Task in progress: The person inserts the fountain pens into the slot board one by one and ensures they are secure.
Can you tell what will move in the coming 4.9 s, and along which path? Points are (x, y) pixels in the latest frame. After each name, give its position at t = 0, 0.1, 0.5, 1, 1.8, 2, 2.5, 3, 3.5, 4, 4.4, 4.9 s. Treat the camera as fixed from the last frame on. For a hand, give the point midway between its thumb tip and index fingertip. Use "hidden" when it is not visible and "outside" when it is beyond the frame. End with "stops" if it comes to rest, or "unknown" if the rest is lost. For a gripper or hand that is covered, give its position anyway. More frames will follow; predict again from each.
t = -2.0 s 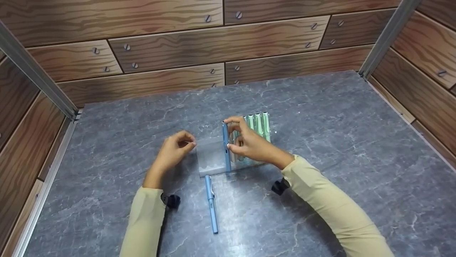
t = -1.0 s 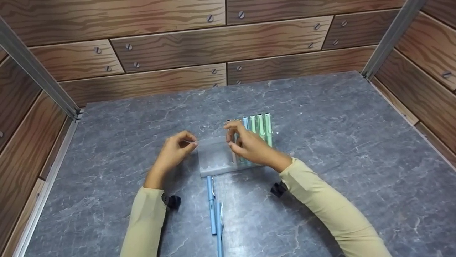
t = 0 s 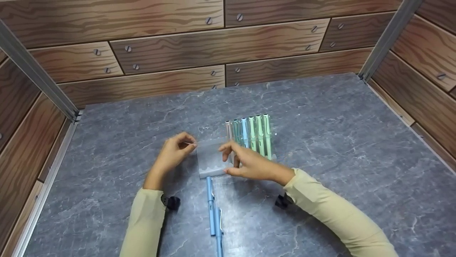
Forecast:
blue fountain pen: (219, 235) (219, 235) (219, 235) (219, 235) (219, 235) (219, 235) (219, 235) (219, 235) (218, 236) (219, 235) (221, 232) (220, 225)
right hand: (228, 164) (228, 168) (227, 183) (230, 202) (227, 209) (226, 213) (227, 217) (226, 217) (226, 218) (228, 218) (232, 215) (234, 205)

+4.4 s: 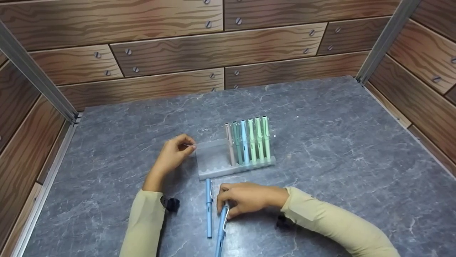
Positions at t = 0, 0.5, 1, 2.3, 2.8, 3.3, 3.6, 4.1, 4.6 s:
blue fountain pen: (221, 233) (219, 227) (219, 215) (231, 180) (232, 170) (232, 157) (231, 152) stops
right hand: (231, 217) (234, 207) (235, 197) (239, 163) (241, 154) (240, 144) (239, 139) (236, 137) (234, 138)

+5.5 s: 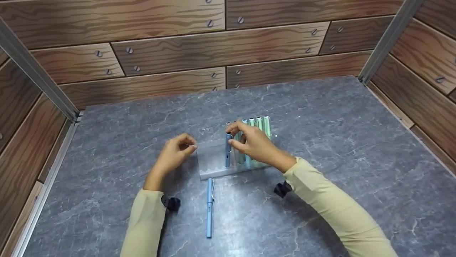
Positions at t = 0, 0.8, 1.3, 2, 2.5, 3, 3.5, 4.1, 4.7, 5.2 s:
right hand: (234, 140) (232, 139) (232, 137) (232, 137) (228, 145) (224, 156) (221, 171) (219, 184) (218, 189) (219, 189)

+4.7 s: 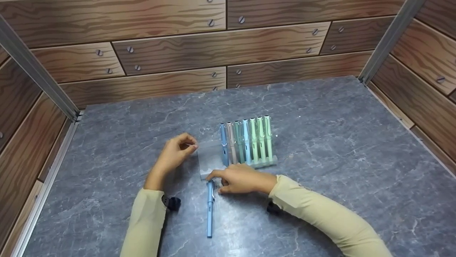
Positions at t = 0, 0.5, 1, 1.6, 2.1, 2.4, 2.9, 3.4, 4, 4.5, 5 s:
blue fountain pen: (210, 208) (210, 209) (208, 211) (208, 211) (208, 208) (209, 206) (212, 193) (215, 177) (218, 168) (223, 158) (225, 152)
right hand: (218, 189) (219, 189) (223, 191) (226, 192) (229, 190) (229, 188) (229, 176) (231, 161) (234, 151) (238, 142) (240, 136)

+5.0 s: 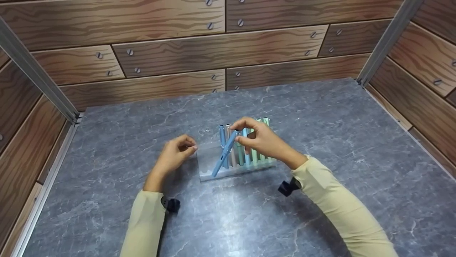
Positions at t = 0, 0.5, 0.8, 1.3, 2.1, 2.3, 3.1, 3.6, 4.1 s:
blue fountain pen: (224, 153) (226, 149) (226, 148) (225, 152) (223, 153) (223, 152) (219, 150) stops
right hand: (239, 138) (241, 134) (240, 135) (236, 139) (232, 141) (231, 141) (224, 139) stops

